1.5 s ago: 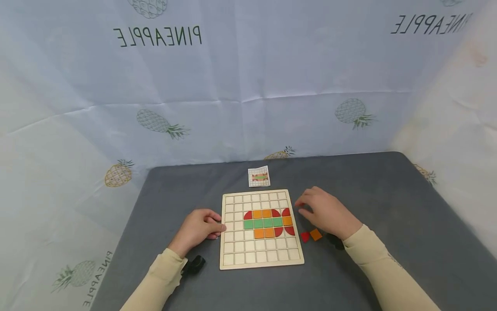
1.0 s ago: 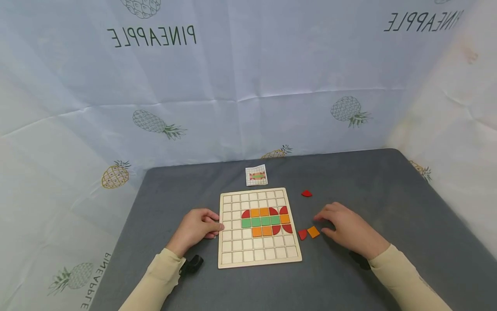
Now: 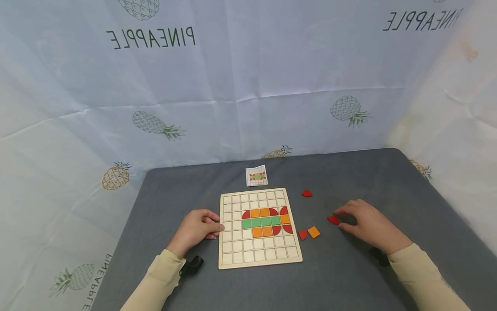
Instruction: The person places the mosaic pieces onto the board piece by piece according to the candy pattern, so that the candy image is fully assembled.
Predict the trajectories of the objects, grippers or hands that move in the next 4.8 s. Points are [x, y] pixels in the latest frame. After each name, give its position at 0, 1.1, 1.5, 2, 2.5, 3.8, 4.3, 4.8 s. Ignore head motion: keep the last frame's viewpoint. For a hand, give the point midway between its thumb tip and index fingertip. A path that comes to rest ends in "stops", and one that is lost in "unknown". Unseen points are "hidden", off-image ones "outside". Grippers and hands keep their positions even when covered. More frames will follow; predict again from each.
red quarter-circle tile: [334, 219] [268, 219] [249, 230] stops
right hand: [340, 225] [272, 226] [251, 235] [248, 238] [247, 237] [265, 225] [304, 231] [310, 227]

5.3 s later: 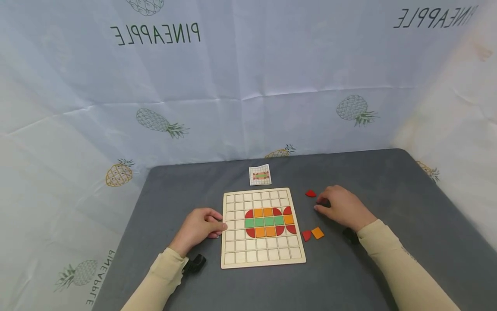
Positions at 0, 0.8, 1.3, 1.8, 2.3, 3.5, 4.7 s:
red quarter-circle tile: [311, 194] [309, 193] [302, 190] [280, 191] [240, 208] [237, 214] [239, 215]
right hand: [319, 209] [314, 200] [303, 195] [279, 197] [240, 213] [239, 218] [319, 234]

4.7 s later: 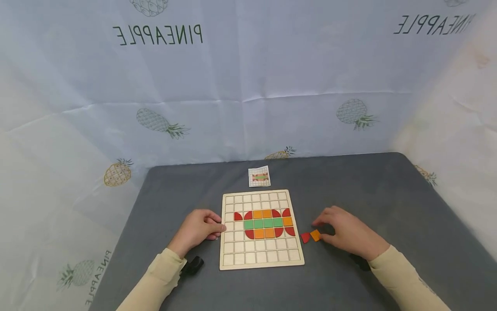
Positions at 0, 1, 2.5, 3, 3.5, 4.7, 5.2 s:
orange square tile: [316, 235] [281, 213] [238, 225] stops
red quarter-circle tile: [305, 238] [305, 238] [305, 238] [305, 238] [305, 238] [306, 236] [298, 227]
right hand: [318, 236] [283, 220] [239, 229] [241, 227] [297, 224] [307, 243] [299, 234]

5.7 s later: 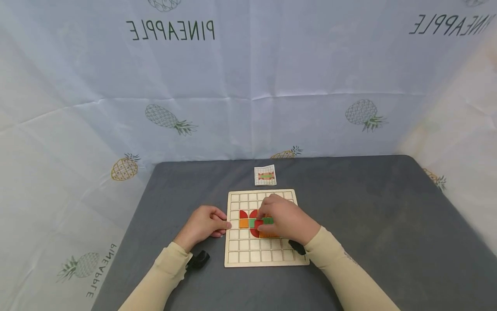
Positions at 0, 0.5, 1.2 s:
red quarter-circle tile: [259, 224] [243, 232] hidden
right hand: [258, 230] [243, 236] unknown

